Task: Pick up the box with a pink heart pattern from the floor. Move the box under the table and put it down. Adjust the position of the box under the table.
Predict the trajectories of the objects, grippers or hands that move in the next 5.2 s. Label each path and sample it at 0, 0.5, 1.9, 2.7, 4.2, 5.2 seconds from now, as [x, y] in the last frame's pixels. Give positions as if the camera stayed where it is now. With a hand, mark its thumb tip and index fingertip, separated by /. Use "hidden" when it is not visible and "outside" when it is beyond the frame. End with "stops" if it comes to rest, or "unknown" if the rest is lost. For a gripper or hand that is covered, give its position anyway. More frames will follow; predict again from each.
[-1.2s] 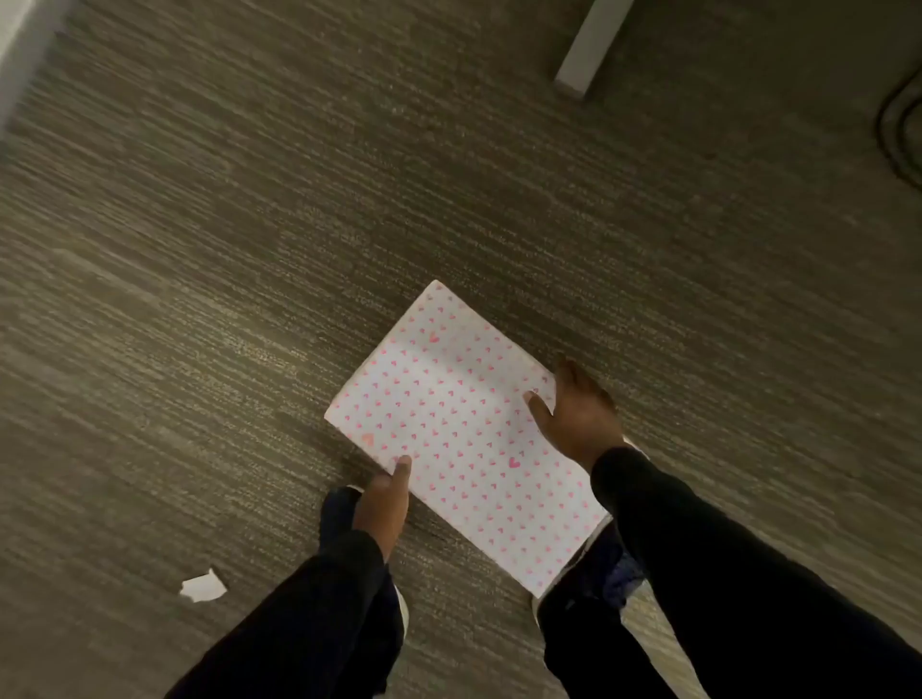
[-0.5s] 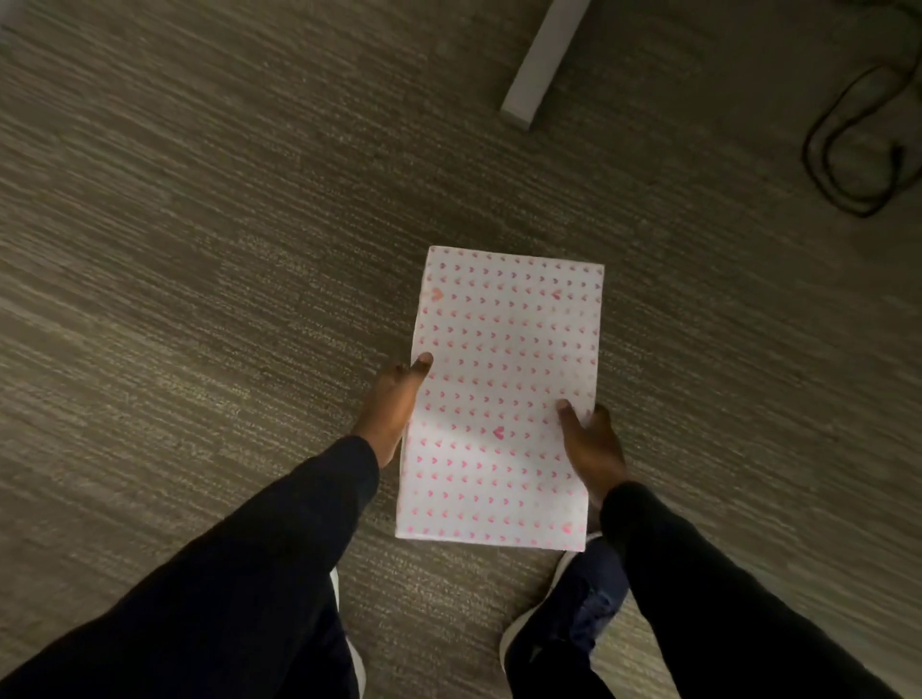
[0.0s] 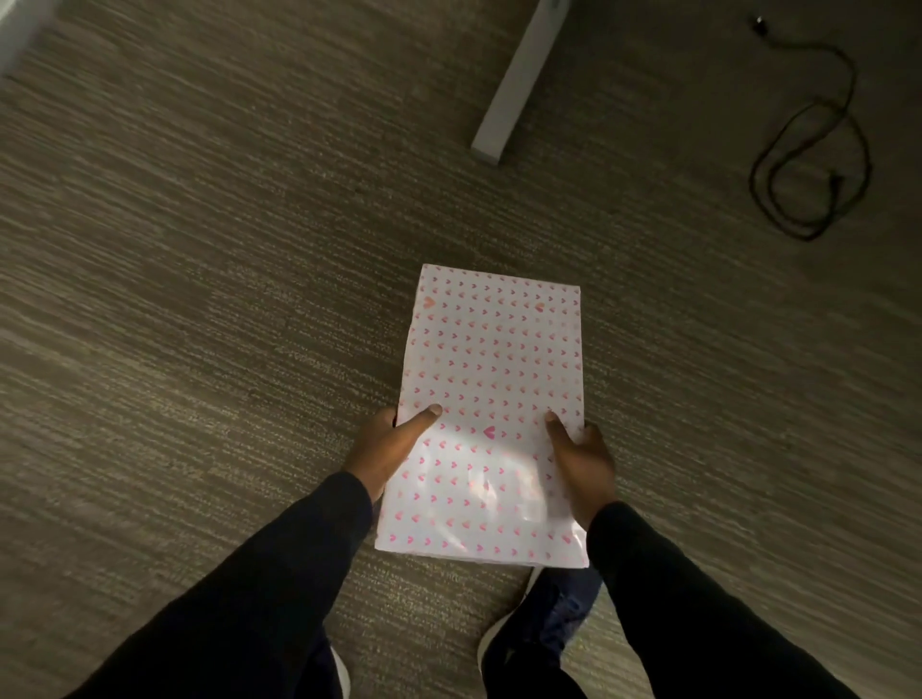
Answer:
white box with pink heart pattern: [490, 415] [599, 313] [544, 178] [625, 151] [667, 63] [674, 68]
left hand: [442, 410]/[440, 416] [469, 228]/[503, 280] [504, 119]/[462, 165] [584, 137]/[581, 142] [656, 142]/[602, 120] [637, 142]/[639, 87]
right hand: [551, 409]/[564, 418] [735, 290]/[711, 310] [622, 157]/[631, 183] [679, 169]/[680, 171] [691, 105]/[730, 99] [699, 110]/[743, 92]

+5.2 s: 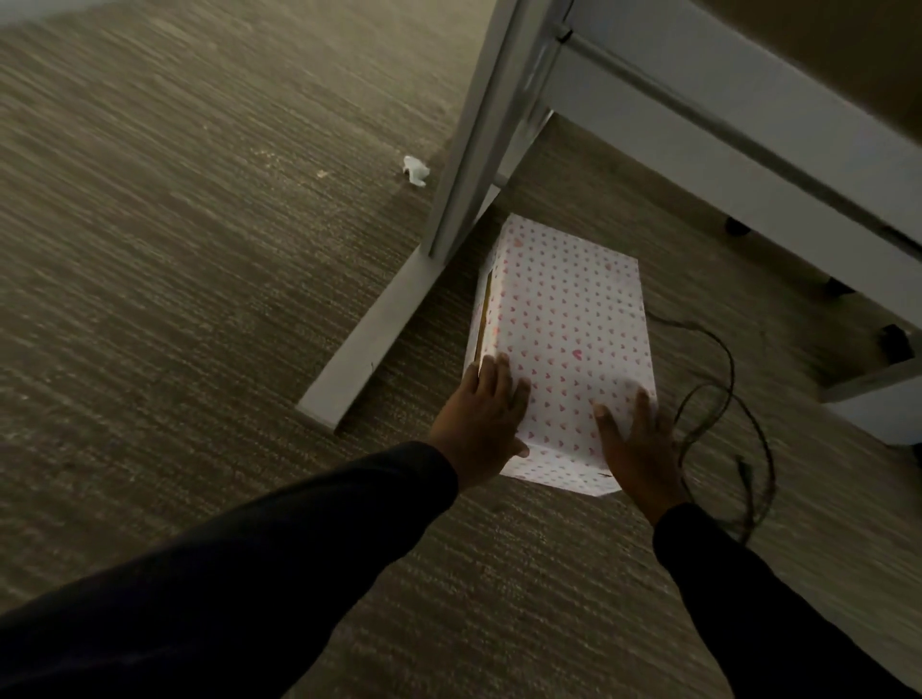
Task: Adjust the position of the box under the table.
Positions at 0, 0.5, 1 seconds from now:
white box with pink heart pattern: [565, 353] [544, 336] [524, 312]
left hand: [524, 442]/[523, 371] [476, 394]/[506, 349] [450, 357]/[480, 312]
right hand: [600, 408]/[646, 389] [562, 393]/[620, 375] [526, 367]/[591, 350]

